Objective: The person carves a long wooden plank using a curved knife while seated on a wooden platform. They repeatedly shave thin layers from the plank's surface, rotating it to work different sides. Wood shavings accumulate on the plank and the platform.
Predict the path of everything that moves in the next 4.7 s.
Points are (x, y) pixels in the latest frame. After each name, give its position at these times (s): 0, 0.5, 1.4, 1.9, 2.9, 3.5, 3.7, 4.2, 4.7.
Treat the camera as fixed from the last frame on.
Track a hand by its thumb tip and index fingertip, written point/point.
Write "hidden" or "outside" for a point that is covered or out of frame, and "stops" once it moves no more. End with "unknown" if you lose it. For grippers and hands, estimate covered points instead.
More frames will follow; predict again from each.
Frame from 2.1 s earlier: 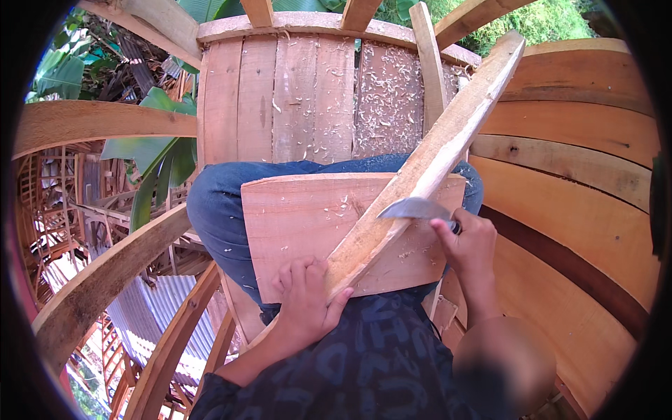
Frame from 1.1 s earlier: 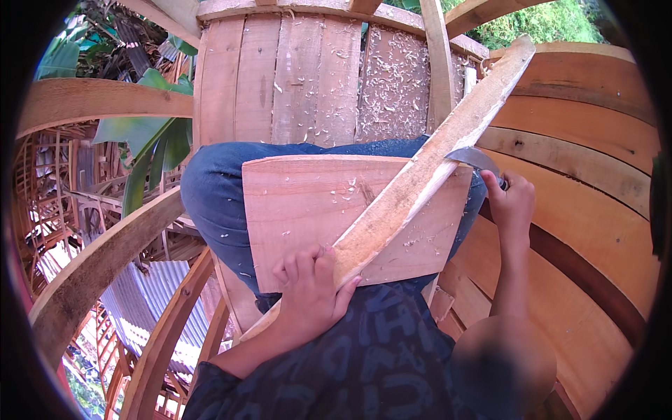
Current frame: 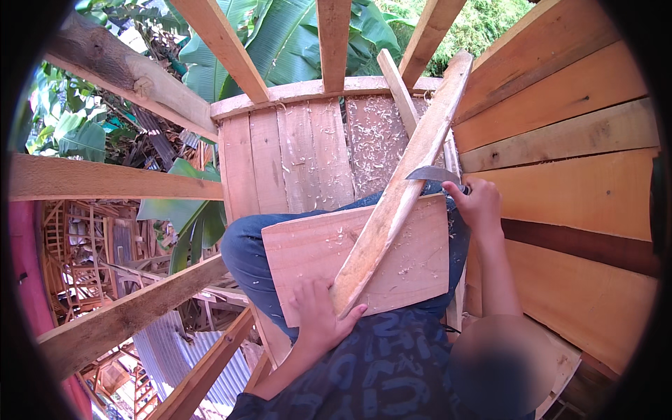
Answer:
long carved wooden plank: (405, 184) (409, 188) (421, 173) (409, 169) (416, 185) (422, 194) stops
curved knife: (441, 175) (459, 122) (450, 178) (410, 238) (425, 235) (421, 244) (440, 223) (414, 258) (491, 192)
left hand: (358, 305)/(331, 283) (348, 315)/(323, 291) (363, 305)/(346, 276) (367, 294)/(346, 272) (378, 292)/(352, 271) stops
right hand: (449, 179)/(473, 196) (440, 147)/(439, 158) (439, 207)/(442, 214) (412, 248)/(449, 247) (427, 239)/(466, 241) (426, 258)/(452, 261) (445, 235)/(472, 241) (420, 271)/(448, 275) (492, 213)/(509, 234)

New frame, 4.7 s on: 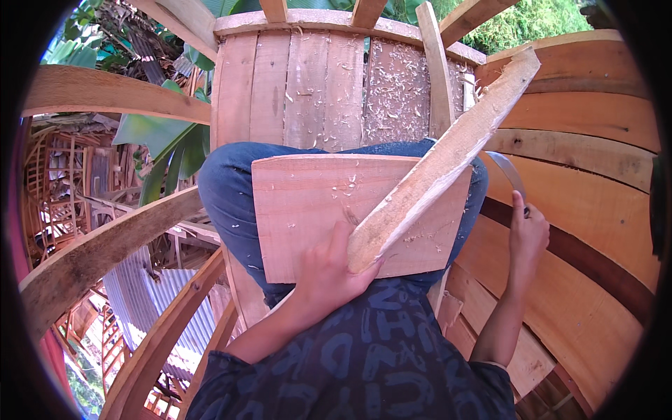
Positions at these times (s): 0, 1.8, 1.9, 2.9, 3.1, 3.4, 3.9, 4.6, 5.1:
long carved wooden plank: (449, 157) (456, 131) (455, 132) (450, 141) (441, 139) (445, 141) (443, 139) (441, 144) (460, 156)
curved knife: (511, 176) (447, 196) (440, 207) (486, 192) (412, 218) (432, 206) (494, 166) (431, 199) (526, 161)
right hand: (509, 198)/(517, 224) (450, 215)/(447, 218) (445, 223)/(447, 224) (488, 208)/(495, 231) (413, 231)/(450, 237) (429, 217)/(473, 220) (496, 175)/(500, 210) (428, 209)/(472, 214) (521, 172)/(520, 205)

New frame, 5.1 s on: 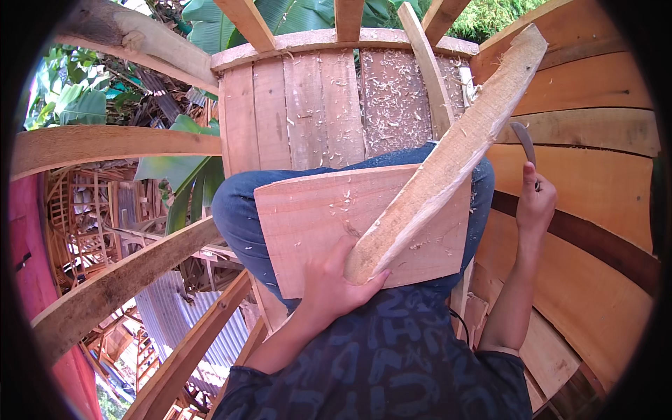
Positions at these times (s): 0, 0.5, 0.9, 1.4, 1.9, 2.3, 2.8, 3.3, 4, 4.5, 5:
long carved wooden plank: (454, 155) (443, 143) (448, 147) (440, 138) (434, 138) (429, 133) (428, 132) (431, 129) (429, 127) (426, 128) (438, 131)
curved knife: (527, 147) (430, 217) (517, 154) (509, 141) (439, 193) (430, 192) (493, 178) (446, 173) (430, 180) (453, 144) (471, 142)
left hand: (380, 269)/(358, 246) (379, 269)/(361, 242) (377, 275)/(360, 246) (371, 275)/(354, 248) (370, 269)/(346, 244) (371, 262)/(347, 237) (371, 264)/(348, 239) (366, 271)/(349, 237) (364, 272)/(346, 241) (365, 272)/(347, 243) (367, 275)/(348, 249)
right hand: (523, 159)/(529, 194) (434, 229)/(458, 232) (515, 175)/(515, 200) (508, 156)/(510, 187) (444, 208)/(461, 218) (437, 204)/(471, 215) (497, 195)/(508, 217) (448, 187)/(473, 196) (436, 194)/(453, 198) (448, 168)/(458, 178) (487, 153)/(483, 176)

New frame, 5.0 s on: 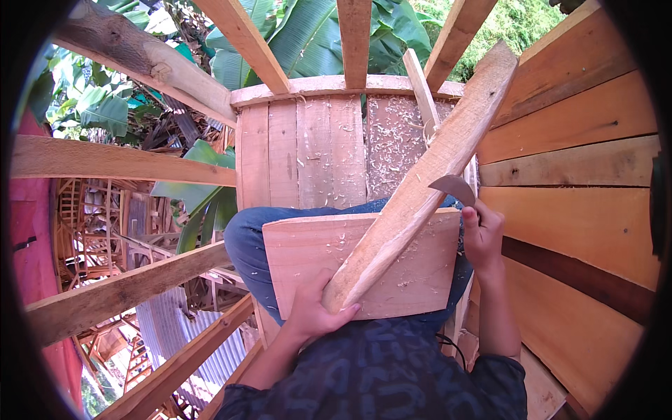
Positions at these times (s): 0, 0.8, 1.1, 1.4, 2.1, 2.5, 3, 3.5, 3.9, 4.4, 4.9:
long carved wooden plank: (429, 178) (424, 173) (385, 180) (362, 211) (358, 204) (359, 224) (358, 238) (377, 232) (381, 231) (394, 229) (393, 230)
curved knife: (459, 189) (421, 221) (411, 235) (425, 216) (390, 231) (385, 208) (394, 181) (395, 240) (402, 229) (430, 211) (422, 224)
left hand: (357, 307)/(342, 282) (357, 304)/(334, 279) (332, 317)/(309, 299) (316, 330)/(289, 316) (323, 310)/(300, 275) (322, 314)/(311, 277) (314, 338)/(286, 320) (315, 338)/(285, 319) (321, 336)/(292, 322) (328, 331)/(298, 312) (325, 331)/(294, 316)
right hand: (472, 200)/(470, 219) (390, 244)/(391, 235) (408, 254)/(420, 252) (423, 238)/(434, 241) (392, 242)/(420, 245) (382, 223)/(404, 217) (383, 211)/(407, 210) (400, 252)/(435, 257) (405, 241)/(445, 243) (439, 211)/(479, 223) (424, 233)/(458, 238)

